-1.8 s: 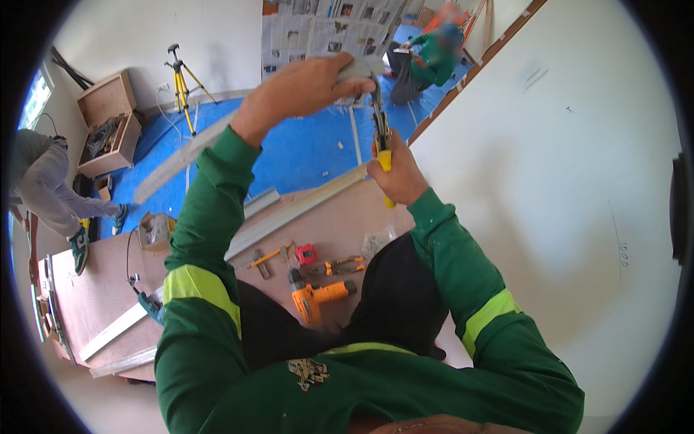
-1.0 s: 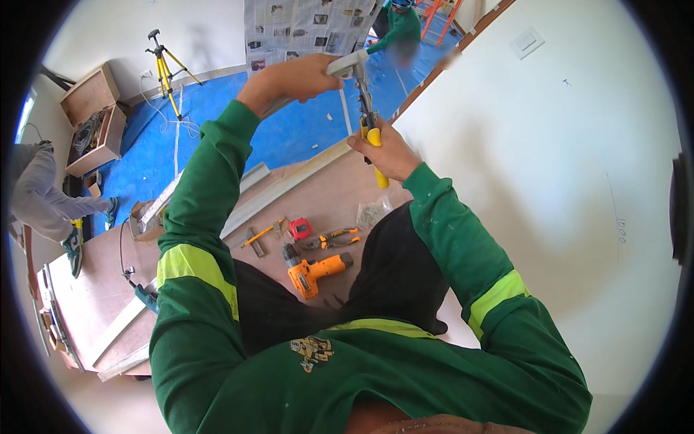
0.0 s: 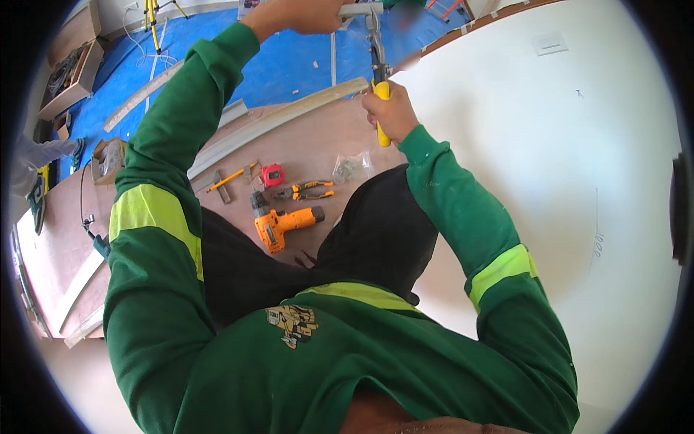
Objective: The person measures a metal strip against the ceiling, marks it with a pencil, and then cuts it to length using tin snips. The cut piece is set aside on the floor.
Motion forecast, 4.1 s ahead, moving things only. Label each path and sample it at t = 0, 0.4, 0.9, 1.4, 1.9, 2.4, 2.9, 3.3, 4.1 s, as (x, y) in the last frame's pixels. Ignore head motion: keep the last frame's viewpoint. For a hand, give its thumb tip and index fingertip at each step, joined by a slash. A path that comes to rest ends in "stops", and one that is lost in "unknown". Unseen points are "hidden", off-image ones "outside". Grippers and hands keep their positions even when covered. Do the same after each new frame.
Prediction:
gray metal channel strip: (222, 41) (217, 47) (205, 45) (212, 21) outside outside outside outside outside
yellow-handled tin snips: (380, 78) (384, 77) (384, 75) (376, 85) (367, 122) (379, 110) (382, 114) stops
left hand: (337, 24)/(349, 7) (335, 20)/(355, 11) (333, 14)/(351, 5) (313, 17)/(336, 7) (291, 17)/(318, 12) (313, 25)/(332, 26) (330, 38)/(344, 39) (335, 39)/(350, 40) (335, 41)/(350, 44)
right hand: (363, 99)/(368, 97) (361, 92)/(372, 92) (361, 90)/(371, 95) (362, 104)/(371, 106) (368, 148)/(375, 137) (371, 134)/(381, 121) (375, 139)/(382, 126) (378, 142)/(384, 131) (377, 144)/(383, 135)

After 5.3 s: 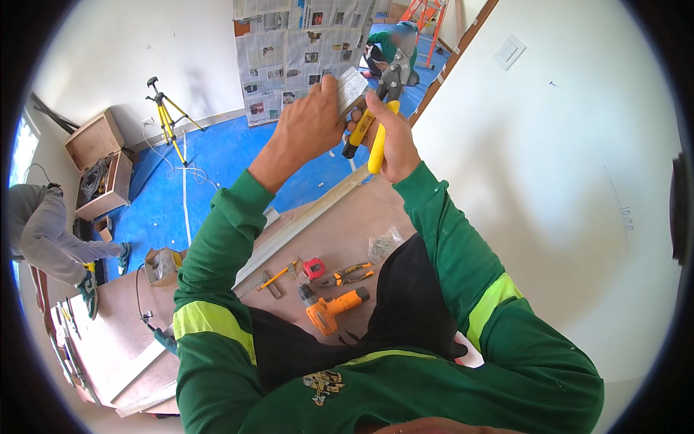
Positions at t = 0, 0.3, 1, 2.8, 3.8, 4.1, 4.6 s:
gray metal channel strip: (342, 98) (350, 102) (276, 110) (324, 63) (343, 94) (350, 98) (341, 76)
yellow-handled tin snips: (382, 109) (393, 117) (398, 113) (350, 184) (348, 209) (352, 214) (351, 203)
left hand: (345, 114)/(328, 96) (355, 120)/(334, 102) (337, 128)/(361, 109) (333, 97)/(329, 85) (345, 130)/(334, 112) (348, 135)/(337, 112) (345, 113)/(335, 96)
right hand: (372, 92)/(360, 104) (385, 101)/(375, 106) (392, 106)/(371, 115) (362, 213)/(342, 175) (357, 231)/(352, 206) (358, 232)/(358, 217) (351, 227)/(353, 208)

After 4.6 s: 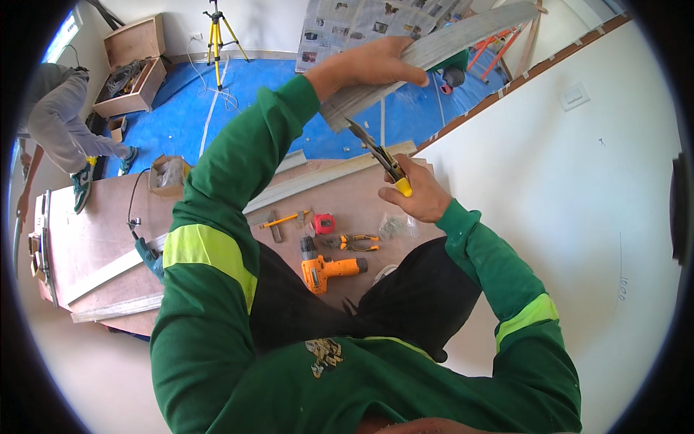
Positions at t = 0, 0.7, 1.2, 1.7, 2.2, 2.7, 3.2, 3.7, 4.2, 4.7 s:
gray metal channel strip: (432, 49) (433, 47) (436, 54) outside outside outside outside outside outside outside
yellow-handled tin snips: (393, 169) (394, 175) (392, 168) (407, 139) (399, 125) stops
left hand: (426, 82)/(415, 65) (427, 81)/(424, 70) (426, 88)/(421, 71) outside outside outside outside outside outside outside
right hand: (384, 193)/(392, 176) (389, 202)/(393, 181) (390, 189)/(395, 173) (395, 167)/(405, 142) (376, 148)/(391, 134) (375, 139)/(388, 132) stops

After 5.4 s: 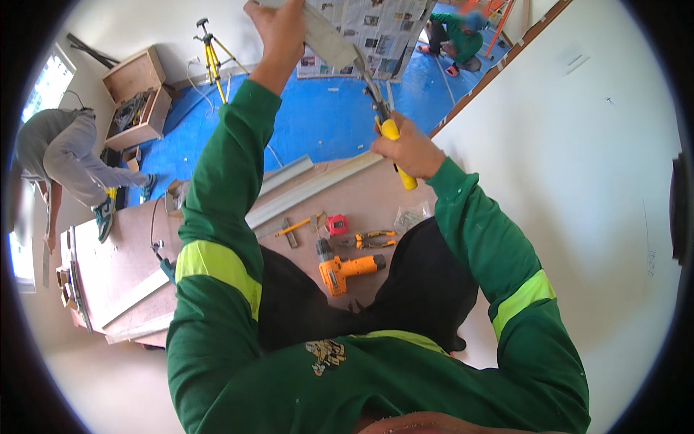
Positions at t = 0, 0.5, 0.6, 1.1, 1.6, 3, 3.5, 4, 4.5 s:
gray metal channel strip: (309, 22) (324, 40) (325, 42) (235, 62) (171, 246) (257, 268) stops
yellow-handled tin snips: (385, 117) (390, 122) (391, 126) (407, 182) (415, 205) (417, 196) stops
left hand: outside outside outside (252, 25)/(221, 10) (194, 293)/(175, 282) (265, 349)/(278, 346) unknown
right hand: (371, 144)/(380, 133) (380, 147)/(388, 144) (382, 150)/(391, 145) (416, 204)/(421, 179) (417, 226)/(426, 195) (387, 287)/(391, 272) (550, 261)/(547, 264) (384, 385)/(373, 346) (322, 420)/(334, 376)

